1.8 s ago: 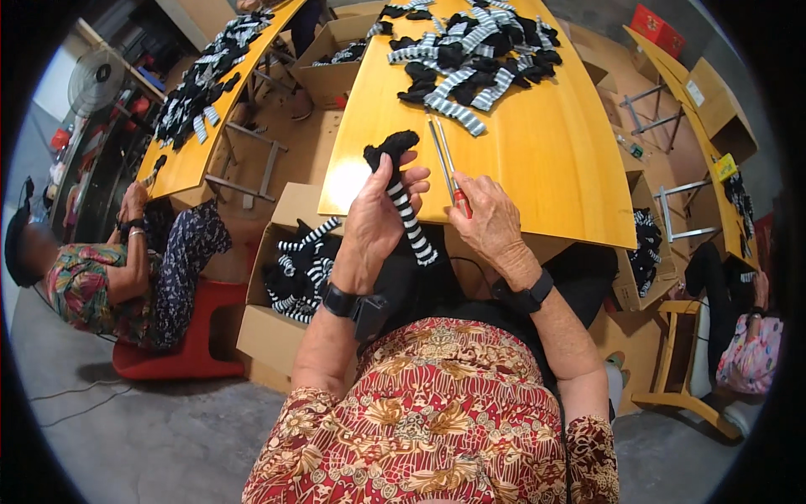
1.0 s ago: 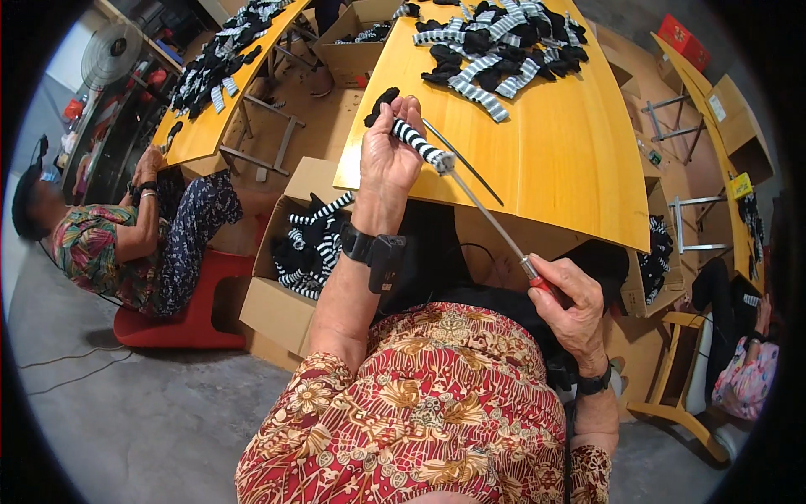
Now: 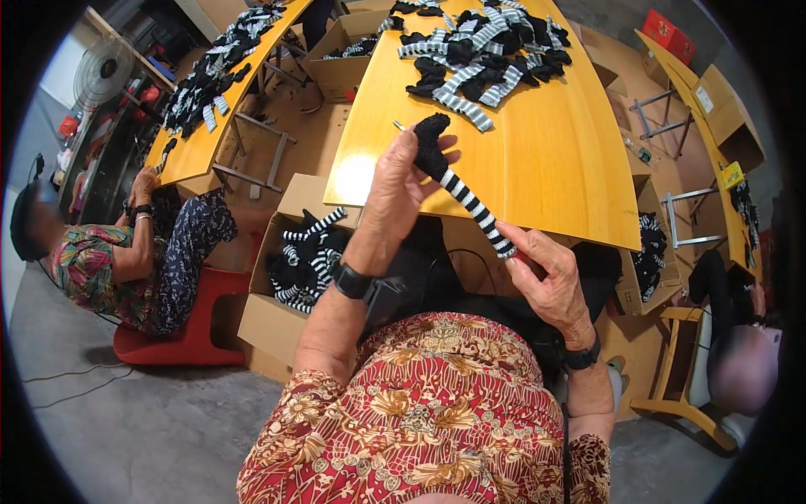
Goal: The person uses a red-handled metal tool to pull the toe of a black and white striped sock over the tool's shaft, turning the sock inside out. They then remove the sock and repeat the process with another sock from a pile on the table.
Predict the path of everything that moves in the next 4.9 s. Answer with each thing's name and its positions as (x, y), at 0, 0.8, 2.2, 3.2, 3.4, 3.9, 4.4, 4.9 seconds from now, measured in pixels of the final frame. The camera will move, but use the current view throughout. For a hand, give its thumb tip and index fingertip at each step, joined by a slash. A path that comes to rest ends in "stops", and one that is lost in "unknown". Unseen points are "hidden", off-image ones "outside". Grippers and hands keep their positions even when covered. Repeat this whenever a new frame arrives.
black and white striped sock: (455, 184) (473, 176) (404, 151) (446, 209) (456, 203) (404, 215) (395, 232) (288, 253)
red-handled screwdriver: (480, 215) (498, 221) (510, 189) (426, 150) stops
left hand: (419, 139)/(437, 127) (447, 149)/(458, 142) (384, 134)/(377, 121) (438, 166)/(449, 166) (459, 187)/(466, 175) (410, 198)/(418, 187) (374, 261)/(387, 239) (291, 269)/(286, 235)
right hand: (516, 260)/(504, 222) (514, 252)/(510, 213) (535, 222)/(531, 204) (466, 168)/(463, 176) (477, 152)/(469, 161) (457, 172)/(446, 171) (454, 187)/(436, 170) (509, 100)/(500, 98)

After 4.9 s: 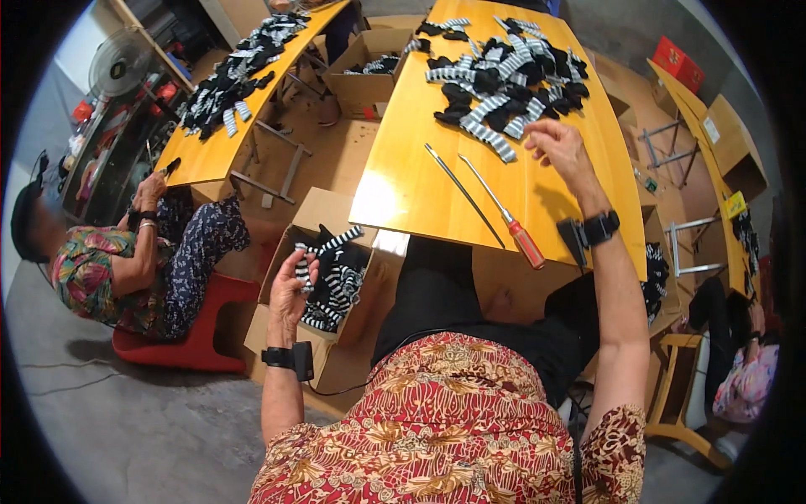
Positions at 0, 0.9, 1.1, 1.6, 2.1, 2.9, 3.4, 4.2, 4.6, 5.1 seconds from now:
black and white striped sock: (479, 130) (509, 164) (491, 211) (551, 237) (550, 242) (561, 233) (566, 230) (565, 227) (572, 229) (580, 235)
left hand: (306, 284)/(304, 250) (435, 250)/(448, 244) (457, 217)/(471, 201) (520, 233)/(520, 212) (547, 285)/(547, 283) (542, 255)/(545, 254) (546, 260)/(549, 250) (544, 262)/(555, 244) (553, 247)/(548, 239) (546, 247)/(548, 242)
right hand: (535, 136)/(526, 132) (512, 172)/(509, 162) (503, 237)/(500, 229) (560, 256)/(553, 250) (564, 260)/(559, 257) (549, 270)/(557, 262) (556, 260)/(560, 258) (566, 260)/(566, 259) (560, 255)/(559, 254) (561, 253)/(560, 252)

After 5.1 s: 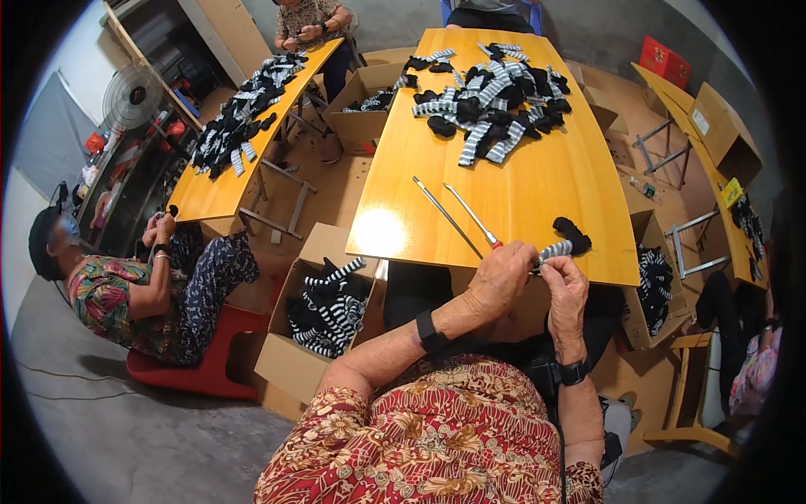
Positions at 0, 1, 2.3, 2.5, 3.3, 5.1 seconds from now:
black and white striped sock: (563, 247) (574, 251) (571, 258) (567, 249) (575, 246) (558, 265)
left hand: (530, 262)/(531, 257) (560, 266)/(555, 266) (570, 254)/(567, 252) (566, 242)/(562, 241) (565, 248)/(562, 244) (554, 260)/(553, 256)
right hand: (546, 267)/(545, 266) (567, 267)/(565, 261) (580, 257)/(580, 254) (580, 253)/(579, 250) (581, 254)/(580, 250) (571, 256)/(568, 255)

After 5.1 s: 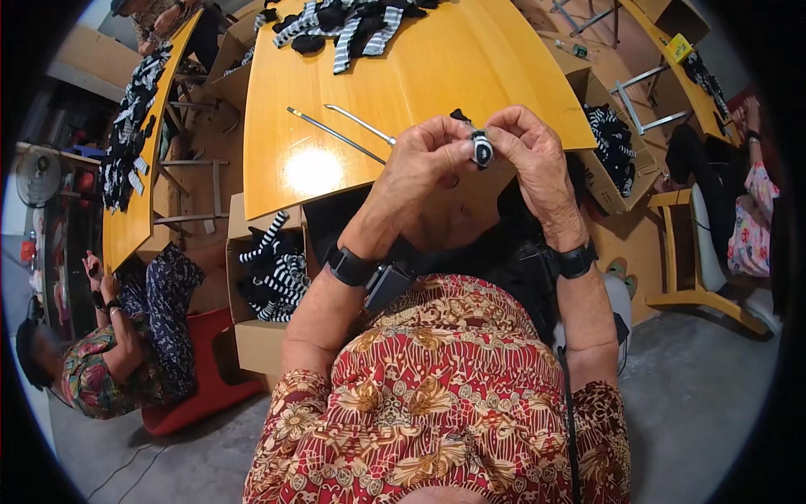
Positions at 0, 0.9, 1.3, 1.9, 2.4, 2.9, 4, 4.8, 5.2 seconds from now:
black and white striped sock: (480, 145) (478, 131) (485, 160) (478, 141) (474, 137) (475, 138) (453, 117) stops
left hand: (472, 140)/(471, 136) (466, 128)/(468, 126) (479, 151)/(480, 141) (472, 141)/(467, 140) (460, 138)/(458, 134) (469, 131)/(472, 137) (449, 117)/(444, 121) (448, 112)/(442, 117) (452, 123)/(446, 124)
right hand: (493, 130)/(489, 129) (493, 120)/(493, 117) (491, 141)/(496, 142) (492, 133)/(487, 126) (484, 147)/(483, 138) (493, 138)/(494, 142) (480, 122)/(481, 126) (470, 125)/(476, 125) (471, 127)/(477, 122)

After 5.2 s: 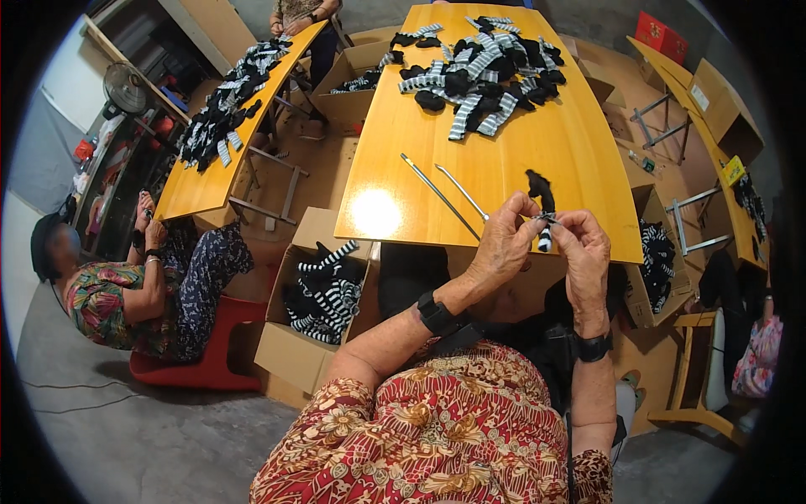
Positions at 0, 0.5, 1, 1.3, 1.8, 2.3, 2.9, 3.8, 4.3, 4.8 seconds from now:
black and white striped sock: (545, 217) (538, 224) (543, 234) (540, 223) (543, 220) (547, 218) (538, 228) (554, 224) (543, 224) (549, 230)

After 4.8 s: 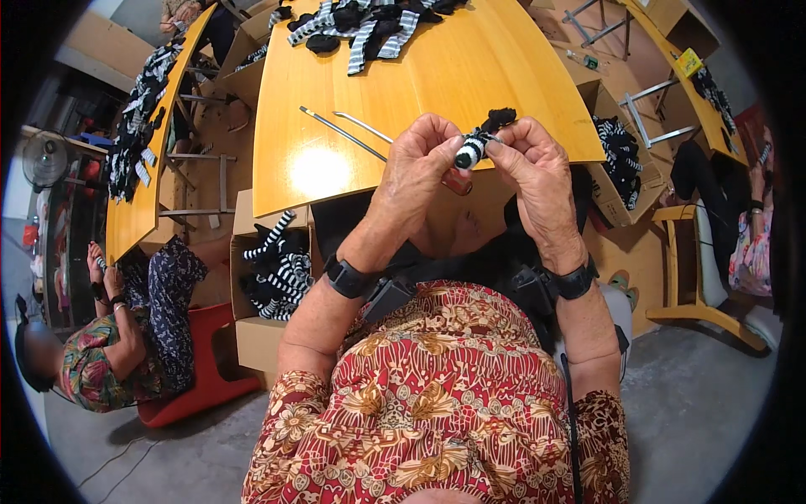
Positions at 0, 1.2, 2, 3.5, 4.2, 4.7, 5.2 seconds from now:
black and white striped sock: (477, 142) (466, 141) (453, 138) (449, 130) (438, 106) (427, 133) (429, 135)
left hand: (463, 136)/(462, 141) (460, 134)/(452, 136) (442, 128)/(441, 135) (443, 136)/(428, 103) (411, 113)/(412, 84) (423, 137)/(421, 117) (417, 133)/(414, 123)
right hand: (491, 142)/(500, 142) (475, 136)/(479, 142) (462, 120)/(463, 128) (472, 113)/(459, 106) (457, 102)/(450, 94) (440, 122)/(445, 121) (441, 142)/(444, 123)

